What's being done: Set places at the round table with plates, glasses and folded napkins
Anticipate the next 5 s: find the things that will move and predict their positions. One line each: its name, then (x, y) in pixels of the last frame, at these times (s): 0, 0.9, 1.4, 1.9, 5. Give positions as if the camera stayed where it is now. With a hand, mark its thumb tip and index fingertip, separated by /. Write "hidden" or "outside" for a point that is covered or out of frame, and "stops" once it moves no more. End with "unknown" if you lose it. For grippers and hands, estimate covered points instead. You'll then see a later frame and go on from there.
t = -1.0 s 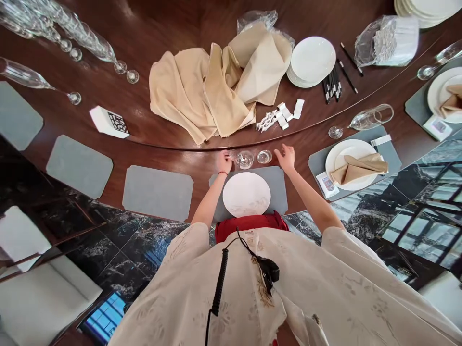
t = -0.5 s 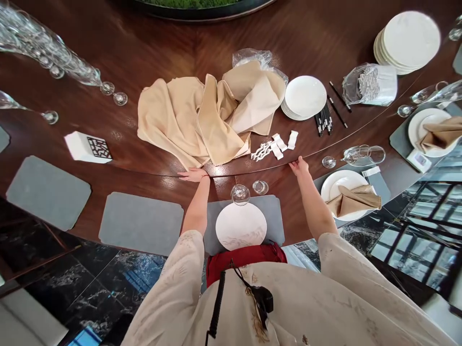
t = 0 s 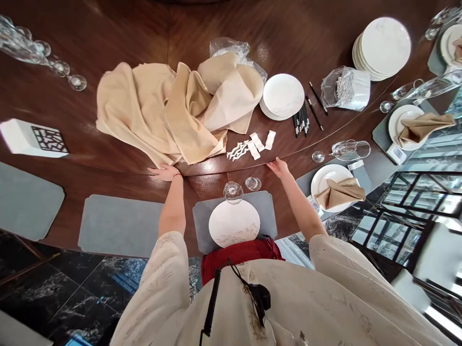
small white plate: (283, 94) (277, 145) (250, 229) (238, 229) (235, 221)
white chopstick rest: (253, 150) (253, 150) (253, 150) (253, 150) (210, 174)
large wooden turntable: (195, 34) (242, 70) stops
left hand: (159, 164)/(148, 166) (184, 232)/(181, 222) (225, 222)/(227, 222) (224, 228)/(222, 230) (209, 176)/(210, 174)
right hand: (275, 158)/(273, 158) (281, 155)/(283, 153) (253, 229)/(254, 222) (243, 230)/(245, 228) (266, 184)/(265, 185)

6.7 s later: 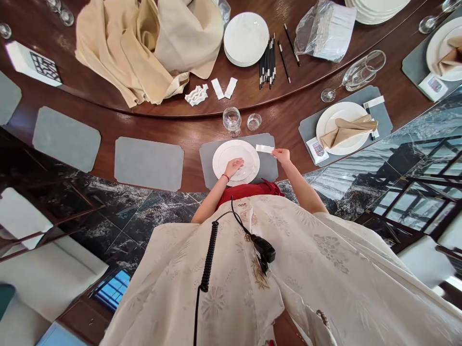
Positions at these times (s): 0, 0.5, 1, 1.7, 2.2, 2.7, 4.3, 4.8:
pair of black chopsticks: hidden hidden hidden (275, 62) (276, 89) (265, 156) (259, 164) (259, 164)
left hand: (248, 161)/(246, 161) (250, 162)/(249, 165) (245, 159)/(244, 163) (248, 154)/(249, 154) (248, 161)/(246, 162) (241, 167)/(240, 169) (239, 163)/(236, 167) (240, 159)/(237, 163)
right hand: (271, 153)/(271, 154) (274, 149)/(274, 148) (277, 129)/(275, 133) (273, 74)/(276, 77) (270, 107)/(274, 105) (267, 169)/(267, 170) (290, 112)/(287, 110) (299, 49)/(304, 51)

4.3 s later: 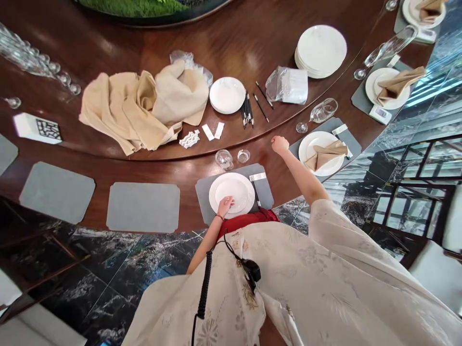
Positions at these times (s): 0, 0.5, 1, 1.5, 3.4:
left hand: (235, 195)/(233, 198) (236, 191)/(234, 194) (238, 189)/(237, 192) (236, 189)/(235, 192) (240, 179)/(238, 182)
right hand: (274, 144)/(272, 142) (271, 97)/(276, 97) (271, 103)/(278, 98) (271, 93)/(277, 95) (265, 104)/(264, 107)

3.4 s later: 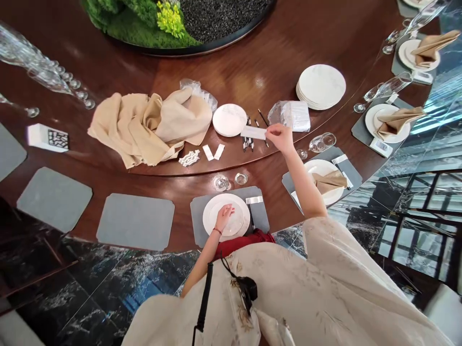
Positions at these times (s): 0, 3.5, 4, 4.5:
slim white toothpick packet: (253, 133) (256, 224) stops
left hand: (235, 204)/(234, 206) (212, 164)/(213, 157) stops
right hand: (265, 134)/(264, 136) (182, 122)/(184, 126) (195, 111)/(197, 118) (195, 101)/(194, 105)

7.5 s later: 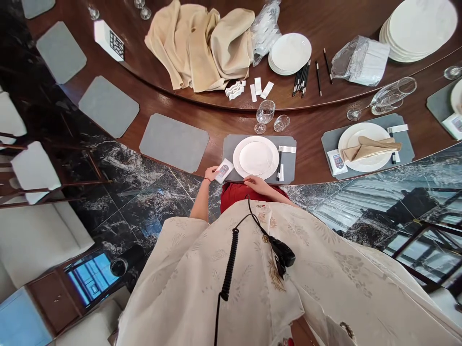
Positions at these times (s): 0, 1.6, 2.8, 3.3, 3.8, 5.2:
beige cloth napkin: (232, 41) (232, 41) hidden hidden (211, 277) (121, 162)
left hand: (221, 170)/(222, 168) (220, 109)/(222, 104) unknown
right hand: (245, 182)/(243, 183) (242, 161)/(245, 165) (242, 144)/(243, 148) (272, 168)/(274, 148) (225, 327)/(224, 302) (45, 182)/(82, 167)

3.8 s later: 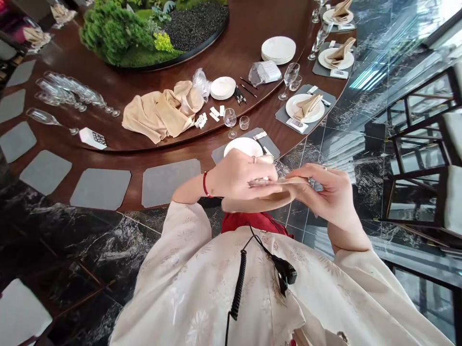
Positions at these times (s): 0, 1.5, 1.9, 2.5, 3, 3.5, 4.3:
beige cloth napkin: (263, 196) (125, 177) (106, 159) (124, 155) (122, 142) (120, 139) (173, 146)
left hand: (283, 190)/(263, 186) (116, 150)/(127, 149) (93, 146)/(105, 144) (108, 142)/(117, 137) (46, 136)/(57, 132) (51, 139)/(63, 140) (145, 126)/(139, 127)
right hand: (289, 178)/(280, 180) (104, 190)/(122, 182) (96, 148)/(109, 152) (107, 139)/(126, 145) (139, 117)/(149, 119) (129, 112)/(137, 106) (173, 122)/(174, 122)

